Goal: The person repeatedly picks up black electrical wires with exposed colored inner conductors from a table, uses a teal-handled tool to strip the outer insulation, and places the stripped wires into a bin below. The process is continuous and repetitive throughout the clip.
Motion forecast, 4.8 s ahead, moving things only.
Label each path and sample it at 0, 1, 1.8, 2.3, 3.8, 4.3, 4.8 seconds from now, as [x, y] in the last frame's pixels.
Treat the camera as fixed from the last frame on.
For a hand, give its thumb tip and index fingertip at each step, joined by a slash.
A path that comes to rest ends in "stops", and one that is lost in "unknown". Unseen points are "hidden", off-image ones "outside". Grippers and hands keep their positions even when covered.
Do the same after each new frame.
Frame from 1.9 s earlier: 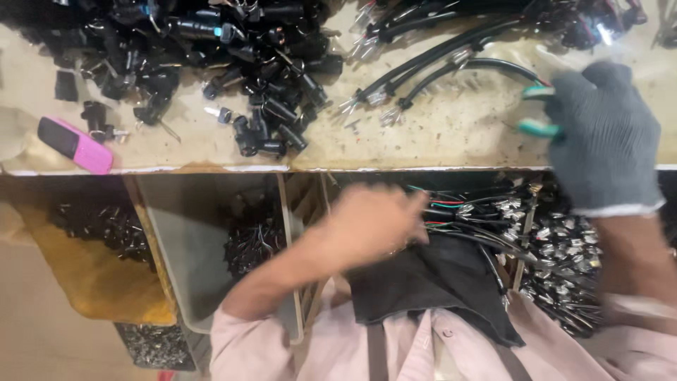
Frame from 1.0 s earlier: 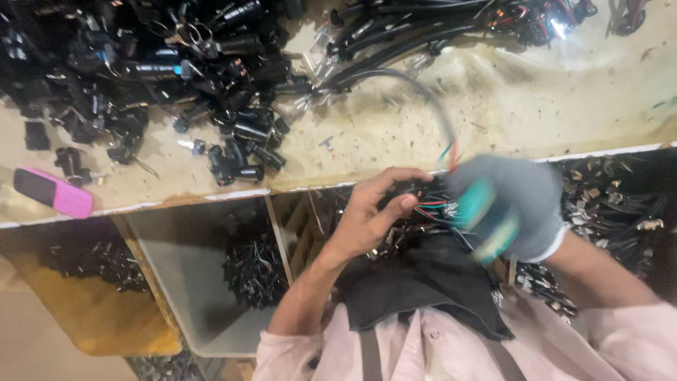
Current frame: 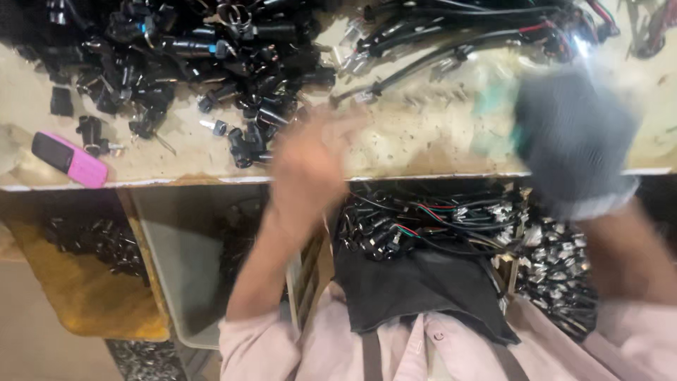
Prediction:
teal-handled pliers: [499, 119] [628, 220] [455, 165] [491, 209] [510, 136] [571, 223] [640, 229]
black cable with colored wires: [434, 57] [383, 165] hidden hidden hidden hidden hidden
black cable with colored wires: hidden [457, 53] [408, 107] [365, 144] hidden hidden hidden
black cable with colored wires: hidden hidden hidden hidden [455, 73] [448, 84] [411, 132]
black ignition lock barrel: hidden hidden [320, 106] [419, 203] hidden hidden hidden
black ignition lock barrel: hidden hidden hidden hidden [288, 131] [428, 201] [426, 217]
left hand: [331, 145]/[351, 118] [439, 231]/[442, 207] [350, 113]/[343, 88] [435, 203]/[433, 190] [308, 142]/[304, 119] [447, 224]/[461, 183] [432, 221]/[430, 195]
right hand: [511, 93]/[506, 99] [474, 207]/[478, 198] [472, 169]/[474, 156] [458, 216]/[461, 197] [528, 157]/[532, 127] [510, 189]/[517, 184] [493, 204]/[486, 211]

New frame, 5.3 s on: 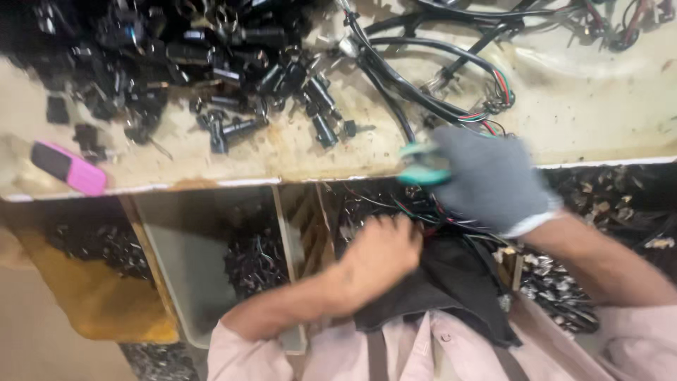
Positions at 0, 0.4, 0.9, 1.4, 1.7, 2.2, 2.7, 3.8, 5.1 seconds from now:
teal-handled pliers: [425, 164] [432, 173] [450, 154] [501, 204] [626, 164] [500, 99] [464, 165] [671, 172] [530, 136]
black cable with colored wires: [391, 101] [402, 98] [385, 105] [378, 124] [376, 156] hidden hidden hidden hidden
black cable with colored wires: hidden hidden hidden hidden hidden [439, 53] [438, 80] [384, 176] hidden
black ignition lock barrel: [407, 224] [393, 225] hidden hidden hidden hidden hidden hidden hidden
black ignition lock barrel: [324, 130] [324, 130] [367, 175] [414, 203] [429, 228] hidden hidden hidden hidden
black ignition lock barrel: [319, 93] [319, 93] [319, 93] [319, 93] [319, 93] [325, 95] [421, 217] [437, 224] hidden
left hand: [409, 253]/[420, 232] [372, 287]/[373, 278] [371, 180]/[385, 154] [434, 207]/[435, 186] [450, 240]/[451, 199] [350, 111]/[331, 84] [441, 236]/[442, 209] [455, 228]/[461, 198] [424, 203]/[437, 176]
right hand: [434, 155]/[439, 136] [429, 161]/[440, 142] [472, 160]/[474, 151] [473, 193]/[470, 195] [478, 199]/[480, 199] [507, 86]/[503, 81] [478, 156]/[476, 137] [490, 182]/[505, 171] [477, 171]/[475, 145]

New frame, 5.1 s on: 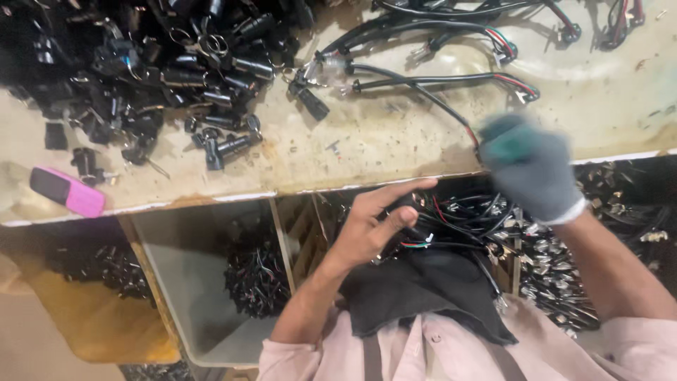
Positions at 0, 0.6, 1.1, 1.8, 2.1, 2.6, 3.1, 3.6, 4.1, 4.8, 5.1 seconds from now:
teal-handled pliers: [510, 143] [571, 183] [470, 107] [468, 200] [573, 157] [474, 78] [523, 155] [641, 212] [546, 22] [621, 33] [485, 176]
black cable with colored wires: [423, 92] [372, 141] hidden hidden hidden hidden hidden hidden hidden hidden hidden
black cable with colored wires: [450, 79] [450, 79] [413, 68] [361, 121] [370, 152] hidden hidden hidden hidden hidden hidden
black cable with colored wires: hidden hidden hidden hidden hidden [425, 37] [421, 80] [375, 135] hidden hidden hidden
black cable with colored wires: hidden hidden hidden hidden hidden hidden hidden hidden hidden [559, 66] [404, 121]
black ignition lock barrel: [312, 104] [312, 104] [312, 104] [403, 201] [414, 223] hidden hidden hidden hidden hidden hidden
black ignition lock barrel: hidden hidden hidden hidden hidden hidden [384, 169] [416, 215] hidden hidden hidden
black ignition lock barrel: hidden hidden hidden hidden hidden hidden [363, 128] [363, 128] [363, 128] [412, 185] [424, 188]
left hand: [415, 212]/[425, 185] [422, 224]/[422, 196] [351, 151]/[360, 134] [411, 201]/[414, 190] [424, 221]/[425, 191] [243, 69]/[258, 45] [395, 176]/[398, 147] [430, 221]/[426, 193] [396, 214]/[414, 170] [423, 187]/[433, 166] [435, 190]/[431, 167]
right hand: [464, 179]/[459, 154] [443, 191]/[441, 189] [473, 117]/[484, 101] [452, 198]/[454, 195] [445, 191]/[446, 179] [482, 98]/[498, 78] [475, 138]/[476, 143] [482, 192]/[485, 205] [511, 44]/[535, 56] [544, 64]/[548, 71] [456, 180]/[458, 179]

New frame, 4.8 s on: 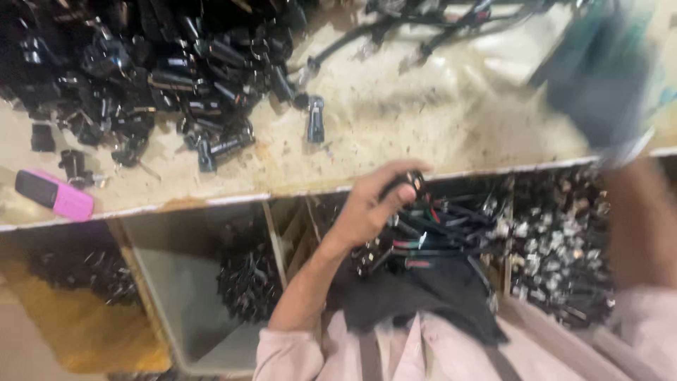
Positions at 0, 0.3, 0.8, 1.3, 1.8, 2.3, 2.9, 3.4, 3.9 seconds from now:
teal-handled pliers: [603, 37] [475, 177] [515, 87] [566, 38] [520, 125] [570, 123] [598, 170] [469, 102] [337, 82]
black cable with colored wires: [545, 69] [395, 123] hidden hidden hidden hidden hidden hidden hidden
black cable with colored wires: hidden [494, 54] [494, 54] [473, 55] [463, 70] [426, 126] [374, 205] [363, 205] hidden
black ignition lock barrel: [315, 124] [315, 124] [315, 124] [315, 122] [404, 203] [419, 196] [426, 222] hidden hidden
left hand: [414, 188]/[424, 167] [426, 191]/[423, 169] [405, 237]/[432, 203] [320, 133]/[296, 112] [441, 248]/[400, 206] [428, 202]/[433, 183] [437, 229]/[438, 202] [411, 233]/[421, 184] [370, 208]/[368, 185]
right hand: [530, 67]/[534, 74] [447, 181]/[449, 180] [526, 68]/[525, 49] [581, 40]/[592, 6] [521, 130]/[539, 119] [485, 155]/[497, 138] [498, 190]/[510, 188] [431, 123]/[434, 104] outside

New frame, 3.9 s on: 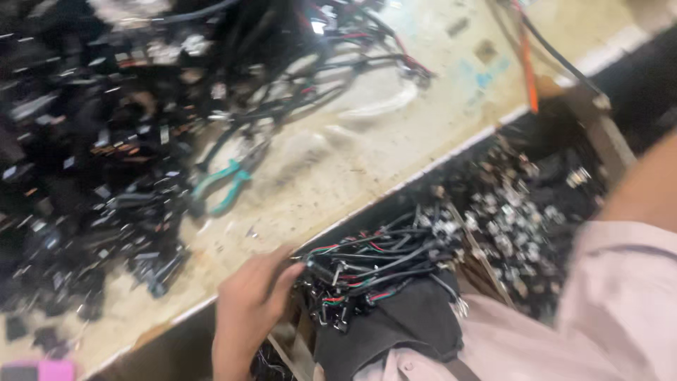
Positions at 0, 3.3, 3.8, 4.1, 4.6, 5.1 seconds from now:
teal-handled pliers: [224, 185] [243, 199] [244, 174] [246, 155] [248, 115] [307, 175]
bunch of black cables: hidden hidden outside outside [279, 44] [281, 123]
left hand: [299, 270]/[290, 251] [185, 128]/[138, 84] [293, 52]/outside [317, 70]/[282, 17] [336, 167]/[323, 153] [310, 226]/[299, 204]
right hand: [584, 9]/outside [255, 173]/[250, 169] outside unknown

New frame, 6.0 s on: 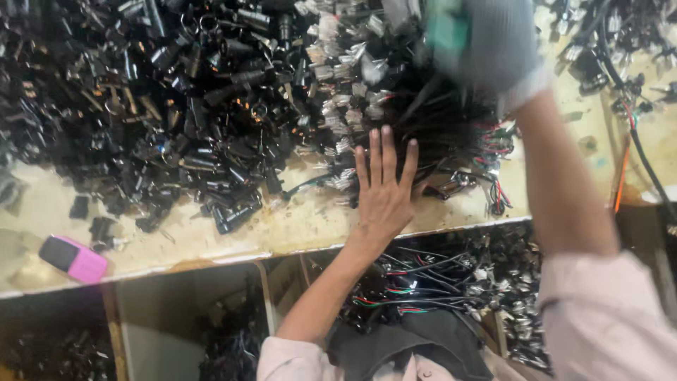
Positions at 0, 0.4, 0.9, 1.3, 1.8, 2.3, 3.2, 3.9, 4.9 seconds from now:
teal-handled pliers: [400, 184] [388, 184] [393, 170] [427, 204] [414, 211] [412, 310] [405, 236] [431, 245] [425, 275]
black cable with colored wires: hidden hidden hidden [383, 133] [383, 141] [375, 179] [453, 325] [453, 325] hidden
black cable with colored wires: hidden hidden hidden hidden hidden hidden hidden [376, 202] [351, 195]
bunch of black cables: hidden [414, 122] [396, 130] [404, 158] stops
black ignition lock barrel: hidden hidden hidden hidden [291, 213] [384, 272] hidden hidden hidden
black ignition lock barrel: hidden hidden hidden hidden hidden hidden [285, 217] [285, 220] [386, 274]
left hand: [423, 181]/[409, 141] [390, 205]/[384, 171] [215, 152]/[160, 133] [248, 172]/[218, 157] [314, 230]/[306, 215] [400, 265]/[408, 250] [374, 315]/[379, 281] [278, 246]/[274, 225] [400, 274]/[400, 255]

